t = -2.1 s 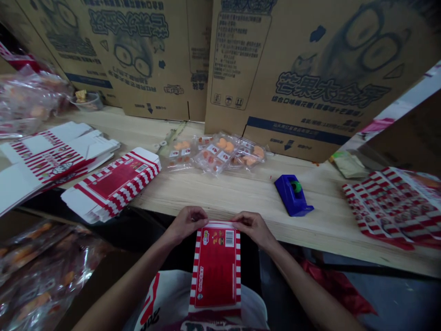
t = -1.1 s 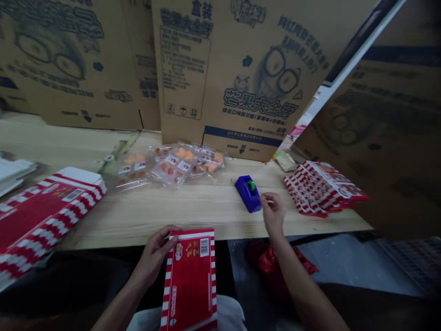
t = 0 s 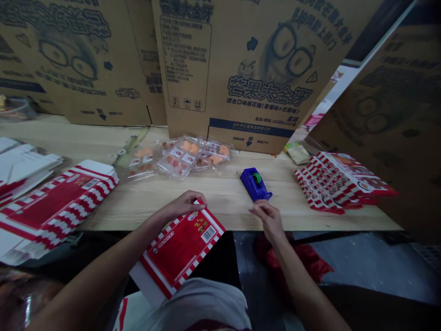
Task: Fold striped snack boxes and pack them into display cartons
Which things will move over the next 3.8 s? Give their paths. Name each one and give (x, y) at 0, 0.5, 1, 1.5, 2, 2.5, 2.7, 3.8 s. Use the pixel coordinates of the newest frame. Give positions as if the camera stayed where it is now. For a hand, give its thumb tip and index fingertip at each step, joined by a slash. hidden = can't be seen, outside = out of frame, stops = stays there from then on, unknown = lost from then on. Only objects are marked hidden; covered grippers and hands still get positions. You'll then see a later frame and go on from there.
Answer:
red-and-white striped snack box: (179, 250) (169, 259) (160, 211) (163, 214) (153, 216) (160, 220) (159, 217) (170, 217)
clear packet of orange candy: (181, 156) (181, 156) (181, 156) (190, 152) (219, 204) (221, 204) (218, 211) (218, 213)
left hand: (207, 208)/(204, 209) (193, 219)/(193, 221) (125, 209)/(121, 212) (165, 238)/(176, 196) (162, 238)/(167, 198) (171, 240)/(170, 200) (174, 233)/(171, 196) (180, 241)/(185, 201)
right hand: (252, 207)/(252, 211) (197, 229)/(203, 221) (194, 153)/(198, 157) (197, 136)/(200, 137) (208, 206)/(207, 212) (213, 183)/(211, 184) (206, 190)/(200, 188) (225, 196)/(222, 197)

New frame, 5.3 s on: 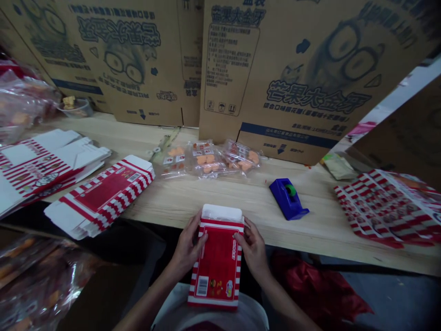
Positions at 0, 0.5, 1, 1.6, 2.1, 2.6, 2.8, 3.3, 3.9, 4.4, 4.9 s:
red-and-white striped snack box: (218, 259) (216, 270) (215, 274) (216, 274) (227, 275) (228, 274) (230, 278) (233, 289) (249, 271) outside (414, 186)
left hand: (204, 233)/(203, 212) (206, 231)/(202, 230) (207, 233)/(207, 236) (210, 236)/(210, 235) (216, 232)/(215, 233) (220, 234)/(216, 233) (222, 235)/(217, 235) (233, 239)/(228, 238) (176, 202)/(173, 185) unknown
right hand: (237, 233)/(241, 219) (234, 232)/(235, 223) (231, 236)/(230, 235) (235, 237)/(233, 236) (309, 205)/(308, 205) (310, 214)/(309, 217) (307, 220)/(307, 224) (236, 244)/(244, 240) (289, 264)/(293, 264) outside (381, 208)/(399, 191)

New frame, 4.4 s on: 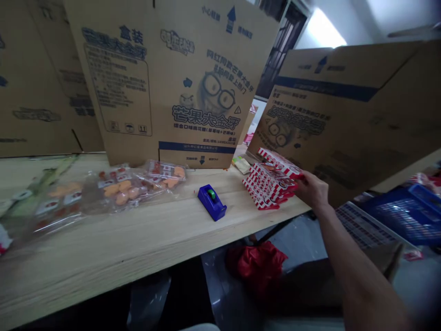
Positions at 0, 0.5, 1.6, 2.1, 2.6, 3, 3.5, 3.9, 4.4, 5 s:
red-and-white striped snack box: (281, 165) (259, 173) stops
red-and-white striped snack box: outside outside (59, 301) (60, 301) (67, 300) (32, 297) (63, 307) (107, 285) outside outside
right hand: (296, 179)/(296, 173) (255, 189)/(258, 177) (100, 249)/(108, 246) (104, 242)/(110, 239) unknown

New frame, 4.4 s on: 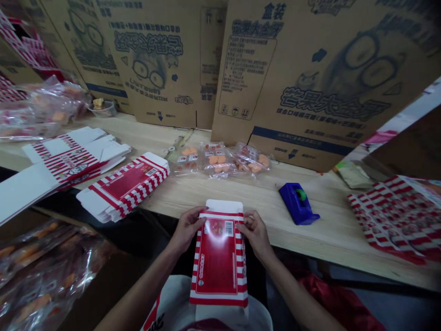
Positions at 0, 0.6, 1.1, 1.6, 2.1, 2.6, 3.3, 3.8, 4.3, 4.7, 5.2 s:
red-and-white striped snack box: (220, 258) (224, 260) (221, 266) (225, 265) (225, 270) (229, 264) (215, 246) (212, 259) (207, 247) (196, 214) (196, 212)
left hand: (208, 219)/(209, 209) (213, 215)/(216, 219) (214, 222)/(212, 221) (219, 219)/(218, 219) (217, 225)/(219, 226) (222, 225)/(222, 223) (231, 207)/(225, 205) (242, 222)/(236, 221) (228, 227)/(228, 227) (170, 195)/(166, 196) (188, 234)/(211, 200)
right hand: (237, 224)/(245, 217) (244, 220)/(243, 221) (243, 228)/(240, 226) (241, 223)/(242, 219) (244, 231)/(243, 231) (305, 212)/(304, 210) (318, 225)/(317, 229) (248, 230)/(253, 237) (231, 235)/(224, 229) (227, 160)/(225, 155) (226, 163)/(219, 163)

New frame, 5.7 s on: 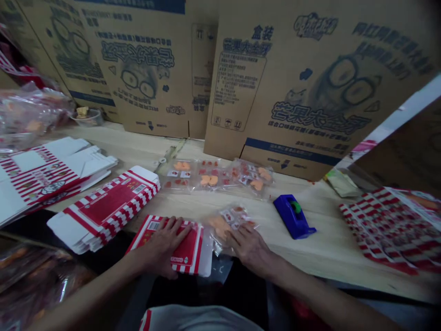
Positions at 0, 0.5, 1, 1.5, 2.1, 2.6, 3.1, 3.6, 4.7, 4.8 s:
red-and-white striped snack box: (171, 245) (175, 244) (189, 230) (191, 234) (216, 245) (222, 294) (218, 302) (217, 299) (229, 307) (231, 309)
clear packet of orange candy: (231, 228) (244, 228) (247, 237) (244, 235) hidden hidden hidden hidden hidden hidden
left hand: (171, 275)/(191, 227) (182, 272)/(192, 222) (203, 250)/(202, 210) (205, 262)/(209, 216) (228, 246)/(209, 209) (214, 259)/(214, 249) (209, 253)/(211, 243) (206, 249)/(206, 250) (229, 259)/(223, 259) (229, 259)/(224, 259)
right hand: (234, 239)/(224, 234) (236, 208)/(235, 209) (237, 214)/(228, 207) (259, 219)/(261, 210) (241, 240)/(254, 239) (245, 257)/(241, 255) (238, 255)/(234, 255) (232, 250)/(233, 250) (311, 227)/(308, 228) (312, 225)/(312, 228)

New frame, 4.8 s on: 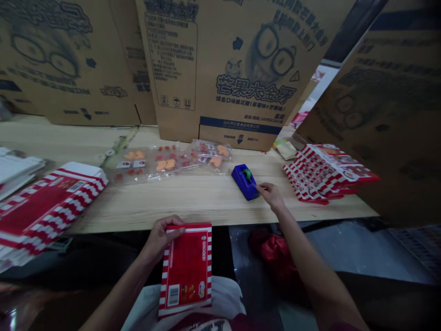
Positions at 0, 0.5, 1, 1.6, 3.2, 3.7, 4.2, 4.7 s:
red-and-white striped snack box: (40, 202) (40, 202) (40, 202) (40, 202) hidden (71, 207) (63, 206) (128, 202)
left hand: (184, 229)/(180, 230) (185, 225)/(181, 229) (190, 226)/(183, 227) (199, 229)/(195, 228) unknown

